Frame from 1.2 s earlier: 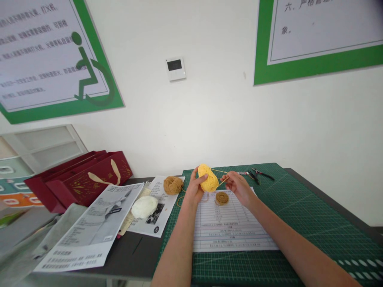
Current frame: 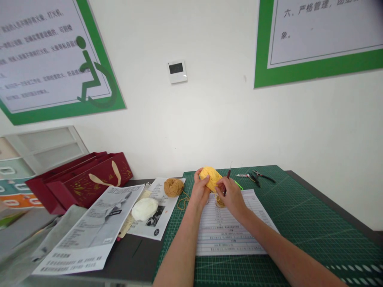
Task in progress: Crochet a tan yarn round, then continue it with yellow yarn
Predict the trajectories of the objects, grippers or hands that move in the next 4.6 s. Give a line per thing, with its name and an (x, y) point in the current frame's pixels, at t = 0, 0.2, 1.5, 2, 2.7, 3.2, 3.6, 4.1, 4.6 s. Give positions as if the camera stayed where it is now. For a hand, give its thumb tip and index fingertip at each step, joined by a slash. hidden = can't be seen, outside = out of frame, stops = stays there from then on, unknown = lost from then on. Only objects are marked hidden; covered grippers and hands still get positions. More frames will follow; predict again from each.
yellow yarn ball: (210, 178) (209, 179) (187, 185) stops
dark-handled crochet hook: (227, 180) (229, 179) (314, 171) (243, 172) (234, 178) (234, 179) (229, 182) (234, 181) (230, 183)
left hand: (210, 176)/(202, 170) (210, 176)/(200, 170) (185, 180)/(183, 173) (216, 185)/(211, 168) (208, 181)/(205, 167) (208, 187)/(214, 192) (212, 181)/(215, 174) (203, 178)/(203, 172) (206, 182)/(204, 175)
right hand: (218, 187)/(218, 186) (220, 185)/(221, 187) (303, 162)/(311, 165) (235, 176)/(236, 177) (226, 180)/(229, 184) (226, 181)/(228, 184) (221, 187)/(223, 189) (225, 186)/(227, 184) (223, 198)/(223, 189)

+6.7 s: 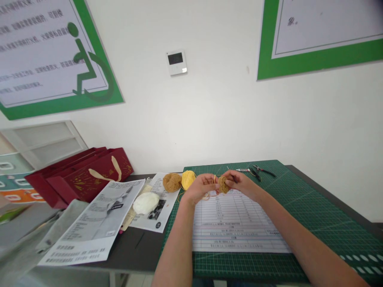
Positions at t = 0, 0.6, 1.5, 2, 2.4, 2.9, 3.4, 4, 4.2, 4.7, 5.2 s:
dark-handled crochet hook: hidden (230, 182) (230, 172) (232, 186) (229, 195) (233, 193) (236, 193) (240, 192) (241, 191) (241, 189) (238, 189)
tan crocheted round: (224, 184) (207, 170) (207, 170) (204, 170) (205, 170) (206, 170) (206, 171) (207, 171) stops
printed pattern sheet: (235, 218) (232, 219) (229, 206) stops
left hand: (221, 187)/(219, 184) (205, 171)/(205, 172) (204, 171)/(203, 171) (202, 170)/(201, 170) (202, 170)/(202, 171) (203, 171)/(203, 172) (204, 171)/(204, 172) (205, 172)/(204, 172) stops
right hand: (225, 182)/(222, 179) (229, 197)/(225, 189) (230, 180)/(224, 178) (225, 177)/(227, 194) (223, 191)/(227, 198) (228, 190)/(231, 197) (232, 187)/(235, 195) (235, 185)/(239, 194) (236, 185)/(240, 193) (235, 182)/(239, 191) (234, 183)/(238, 190)

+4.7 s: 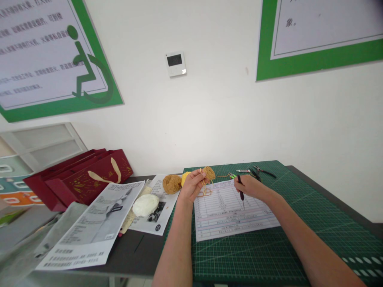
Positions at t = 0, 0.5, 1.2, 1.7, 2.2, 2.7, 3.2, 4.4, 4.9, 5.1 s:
dark-handled crochet hook: (241, 191) (239, 190) (237, 192) (232, 191) (243, 173) (241, 178) (245, 178) (240, 178) stops
tan crocheted round: (209, 173) (210, 174) (209, 174) (210, 174) (216, 179) (227, 183) (230, 185) (226, 184) (225, 179) (224, 178)
left hand: (207, 174)/(206, 175) (207, 174)/(206, 174) (207, 174)/(206, 174) (209, 174)/(208, 175) (215, 179)/(214, 179) (222, 184)/(221, 183) (225, 186)/(224, 184) (222, 184)/(222, 181) stops
right hand: (236, 184)/(239, 192) (234, 184)/(238, 191) (232, 188)/(235, 195) (225, 186)/(228, 198) (236, 167)/(229, 168) (229, 184)/(227, 179) (235, 186)/(234, 182) (228, 184)/(229, 184) (225, 183)/(230, 182) (224, 183)/(227, 181)

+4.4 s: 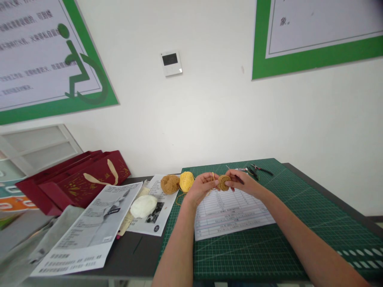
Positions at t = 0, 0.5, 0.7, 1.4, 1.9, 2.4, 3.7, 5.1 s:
tan crocheted round: (224, 183) (222, 178) (221, 177) (218, 177) (216, 176) (216, 178) (219, 175) (217, 181)
left hand: (220, 183)/(220, 180) (222, 186)/(218, 180) (220, 184)/(217, 179) (221, 182)/(218, 179) (216, 178)/(213, 176) (217, 179)/(213, 176) (219, 178)/(218, 170) (222, 184)/(220, 176)
right hand: (225, 183)/(227, 183) (222, 183)/(228, 181) (222, 182)/(225, 180) (223, 179)/(223, 177) (232, 170)/(224, 169) (231, 169)/(225, 172) (218, 182)/(225, 180) (224, 178)/(225, 178)

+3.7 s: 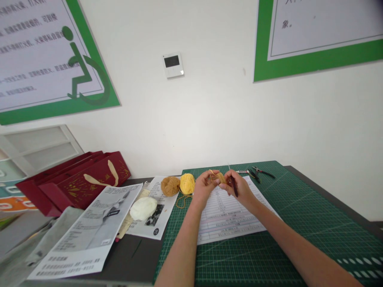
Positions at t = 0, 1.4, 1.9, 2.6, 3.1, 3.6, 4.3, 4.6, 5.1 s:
dark-handled crochet hook: (233, 183) (237, 182) (246, 186) (243, 192) (243, 193) (244, 194) (241, 197) (239, 198) (242, 190)
left hand: (221, 181)/(219, 173) (224, 187)/(221, 179) (219, 179)/(216, 174) (217, 178)/(217, 175) (215, 179)/(216, 176) (214, 178)/(218, 177) (217, 179)/(218, 176) (221, 179)/(217, 174) (230, 183)/(224, 183)
right hand: (219, 185)/(226, 183) (225, 181)/(226, 181) (234, 177)/(231, 174) (229, 182)/(231, 184) (229, 182)/(231, 185) (229, 182)/(231, 185) (227, 185)/(228, 186) (226, 186)/(227, 183) (228, 181)/(230, 182)

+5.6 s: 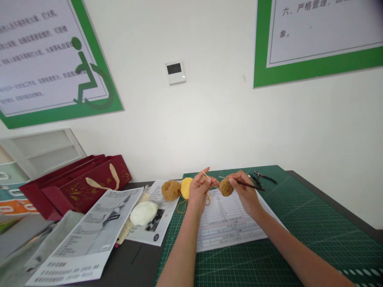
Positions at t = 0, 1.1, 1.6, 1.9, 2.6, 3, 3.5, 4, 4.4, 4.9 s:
dark-handled crochet hook: (247, 184) (237, 188) (236, 187) (238, 183) (243, 183) (243, 183) (240, 186) (239, 192) (240, 188) (239, 189)
tan crocheted round: (226, 187) (220, 196) (222, 197) (224, 192) (226, 187) (223, 184) (223, 184) (221, 188) (226, 182) (221, 184)
left hand: (211, 178)/(209, 167) (215, 182)/(199, 164) (219, 190)/(212, 166) (220, 190)/(212, 168) (223, 188)/(211, 166) (219, 183)/(208, 167) (218, 189)/(224, 175) (222, 190)/(216, 172) (219, 185)/(208, 166) (219, 187)/(220, 177)
right hand: (231, 180)/(232, 181) (223, 190)/(224, 189) (223, 190)/(224, 188) (228, 184)/(229, 185) (230, 180)/(231, 181) (232, 179)/(231, 182) (229, 181)/(233, 188) (225, 186)/(223, 187) (226, 185)/(227, 186) (226, 182)/(226, 184)

